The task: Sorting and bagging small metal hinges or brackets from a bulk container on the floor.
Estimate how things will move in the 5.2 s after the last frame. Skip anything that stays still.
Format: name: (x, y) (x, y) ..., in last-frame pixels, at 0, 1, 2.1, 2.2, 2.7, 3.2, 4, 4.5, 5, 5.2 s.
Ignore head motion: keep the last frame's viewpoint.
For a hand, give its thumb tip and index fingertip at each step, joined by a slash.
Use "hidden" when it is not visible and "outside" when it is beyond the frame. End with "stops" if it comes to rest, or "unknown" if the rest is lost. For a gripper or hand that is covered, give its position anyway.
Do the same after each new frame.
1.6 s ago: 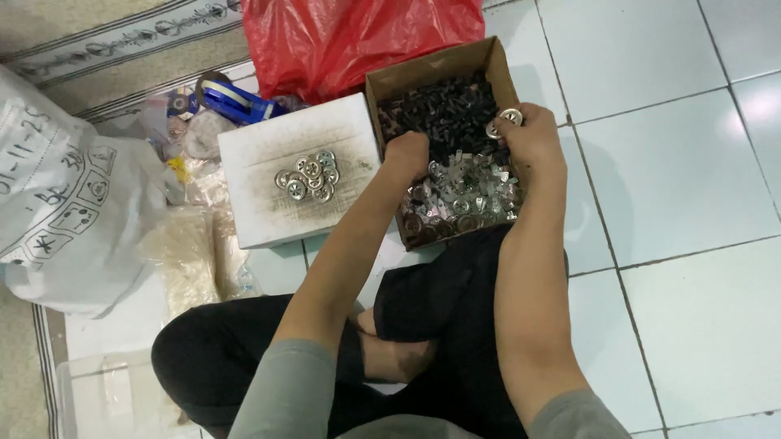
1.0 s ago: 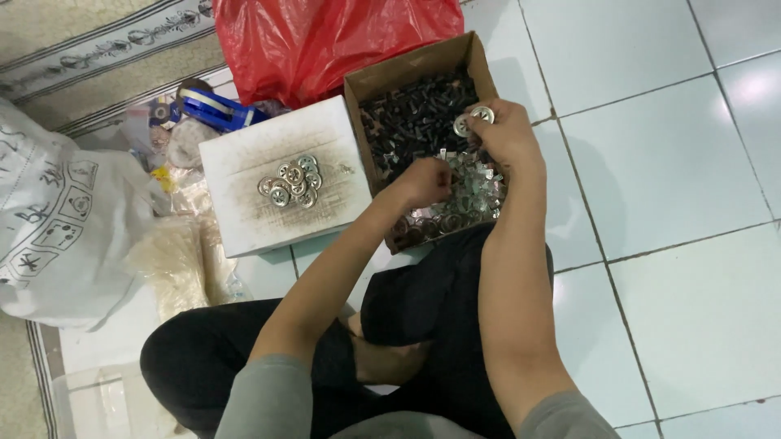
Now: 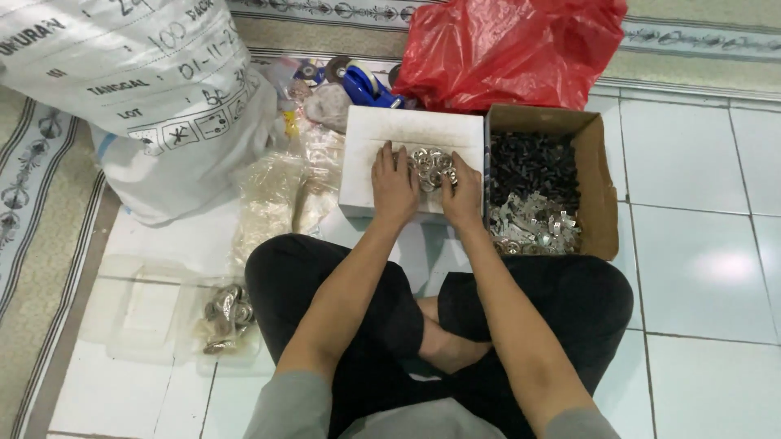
clear plastic bag: hidden (278, 185) (313, 138) (337, 156) (445, 212) (441, 196) (435, 209) (417, 217) (423, 221) (422, 214)
left hand: (415, 169)/(405, 149) (260, 169)/(261, 162) (307, 123)/(316, 129) (329, 127)/(338, 129) (287, 205)/(302, 185) (421, 169)/(414, 181) (463, 226)/(445, 212) (424, 223)/(425, 219) (404, 204)/(408, 208) (433, 223)/(422, 210)
right hand: (446, 174)/(452, 152) (427, 173)/(443, 147) (366, 188)/(393, 126) (374, 186)/(374, 174) (456, 193)/(452, 185) (454, 192)/(446, 187) (450, 191)/(438, 198) (427, 220)/(426, 213) (438, 214)/(429, 205) (432, 208)/(430, 189)

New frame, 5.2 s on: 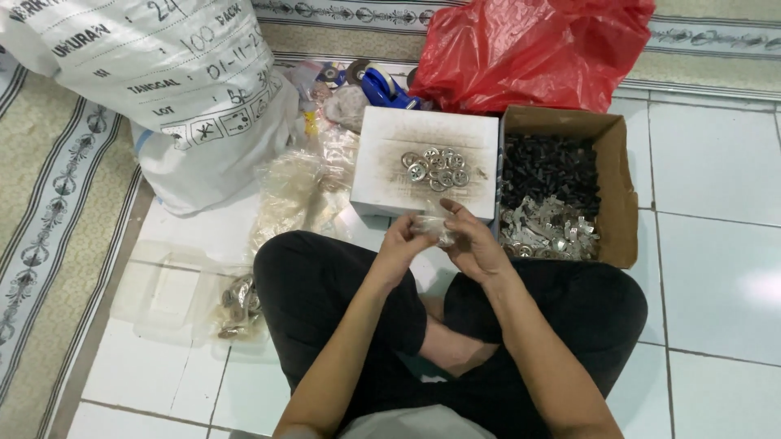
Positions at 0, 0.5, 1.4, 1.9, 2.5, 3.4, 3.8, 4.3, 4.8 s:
clear plastic bag: (432, 226) (441, 221) (446, 224) (437, 221) (433, 228) (428, 204) (429, 202) (427, 173) (423, 169)
left hand: (443, 235)/(433, 221) (437, 241)/(430, 232) (435, 228)/(434, 222) (419, 229)/(416, 217) (422, 221)/(417, 224) (408, 218)/(403, 199) (410, 221)/(410, 207) (394, 163)/(398, 149) (402, 166)/(399, 152)
right hand: (443, 221)/(441, 201) (459, 227)/(455, 214) (445, 238)/(454, 194) (453, 226)/(453, 214) (442, 224)/(449, 201) (449, 222)/(452, 178) (447, 209)/(444, 189) (466, 183)/(484, 171) (451, 175)/(461, 177)

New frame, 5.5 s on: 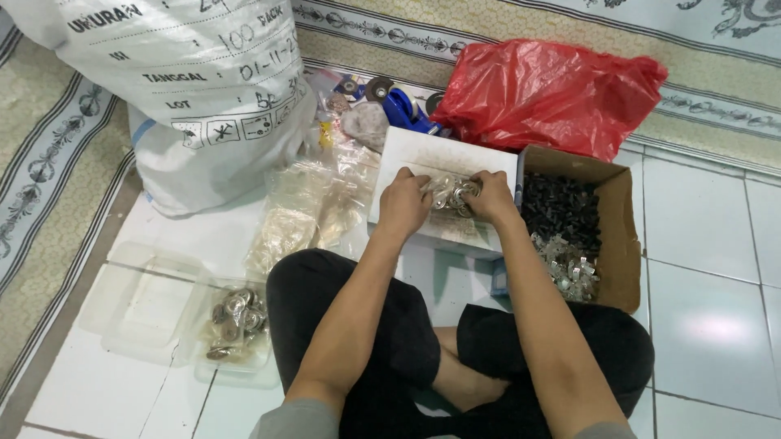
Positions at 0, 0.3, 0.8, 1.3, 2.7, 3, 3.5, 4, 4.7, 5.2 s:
pile of round metal pieces: (455, 195) (460, 196) (449, 189) (447, 195) (453, 201) (457, 201) (446, 207) (456, 209) (443, 211) (452, 207)
left hand: (427, 194)/(426, 180) (426, 191)/(424, 176) (432, 195)/(428, 173) (429, 192)/(430, 165) (427, 179)/(420, 171) (422, 170)/(420, 169) (427, 171)/(424, 168) (421, 178)/(423, 167) (419, 178)/(415, 172) (427, 176)/(420, 173)
right hand: (464, 197)/(474, 180) (473, 192)/(483, 183) (454, 173)/(462, 163) (450, 174)/(450, 169) (448, 200)/(454, 183) (461, 192)/(466, 182) (443, 169)/(448, 168) (439, 171)/(439, 153) (439, 193)/(442, 182) (450, 221)/(451, 197)

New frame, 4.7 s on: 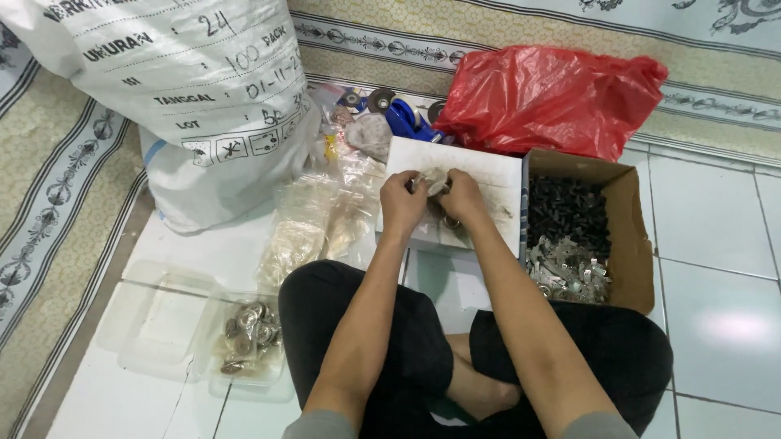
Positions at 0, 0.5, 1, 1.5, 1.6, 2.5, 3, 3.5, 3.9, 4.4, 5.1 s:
clear plastic bag: (434, 188) (438, 192) (449, 193) (448, 193) (451, 195) (466, 198) (460, 200) (459, 195) (466, 201) (477, 204) (474, 211)
pile of round metal pieces: (447, 215) (455, 210) (473, 206) (471, 218) (471, 218) (476, 212) (463, 211) (460, 208) (469, 213) (478, 208) (475, 212)
left hand: (421, 183)/(417, 177) (429, 180)/(421, 178) (436, 181)/(431, 178) (439, 180)/(438, 176) (440, 181)/(440, 175) (451, 191)/(450, 185) (452, 192)/(450, 184) (451, 201)/(455, 183) (452, 201)/(462, 184) (456, 199)/(472, 188) (462, 225)/(467, 208)
right hand: (442, 197)/(444, 186) (454, 224)/(454, 201) (474, 189)/(482, 184) (459, 175)/(458, 167) (449, 183)/(464, 159) (476, 217)/(481, 206) (461, 195)/(465, 190) (464, 199)/(474, 181) (468, 203)/(471, 195) (486, 206)/(484, 197) (468, 226)/(474, 206)

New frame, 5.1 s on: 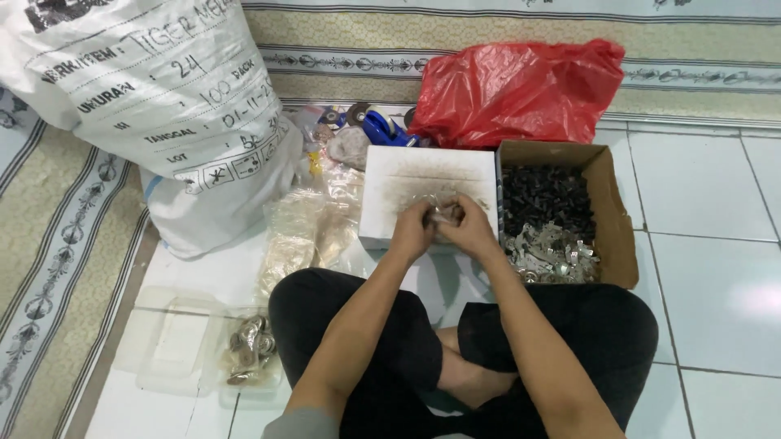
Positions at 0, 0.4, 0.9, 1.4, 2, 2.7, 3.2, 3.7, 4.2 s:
pile of round metal pieces: (442, 212) (440, 199) (439, 198) (447, 197) (447, 192) (443, 194) (449, 203) (448, 185) (444, 185)
left hand: (432, 226)/(435, 209) (422, 229)/(425, 220) (424, 243)/(429, 222) (435, 221)/(451, 204) (431, 218)/(446, 198) (432, 231)/(429, 227) (446, 228)/(453, 207) (430, 211)/(447, 181) (436, 237)/(438, 231)
right hand: (438, 227)/(443, 207) (437, 214)/(419, 202) (457, 216)/(450, 190) (454, 236)/(455, 225) (461, 252)/(461, 225) (457, 241)/(460, 237) (469, 241)/(469, 243) stops

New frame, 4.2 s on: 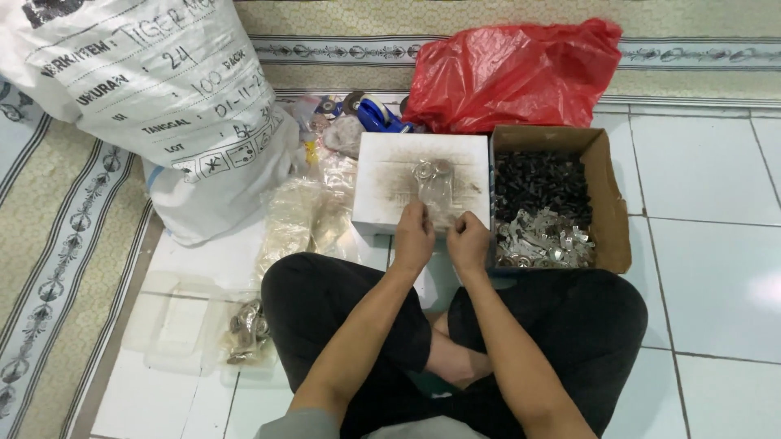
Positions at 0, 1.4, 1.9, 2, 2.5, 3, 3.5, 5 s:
left hand: (425, 221)/(427, 216) (430, 241)/(434, 242) (414, 170)/(398, 160) (421, 165)/(406, 157) (419, 166)/(417, 150) (425, 172)/(416, 153) (431, 200)/(429, 180) (422, 206)/(421, 205)
right hand: (458, 229)/(458, 232) (437, 211)/(429, 191) (456, 172)/(466, 152) (440, 166)/(449, 160) (438, 166)/(443, 151) (449, 162)/(454, 153) (454, 194)/(455, 183) (446, 203)/(443, 199)

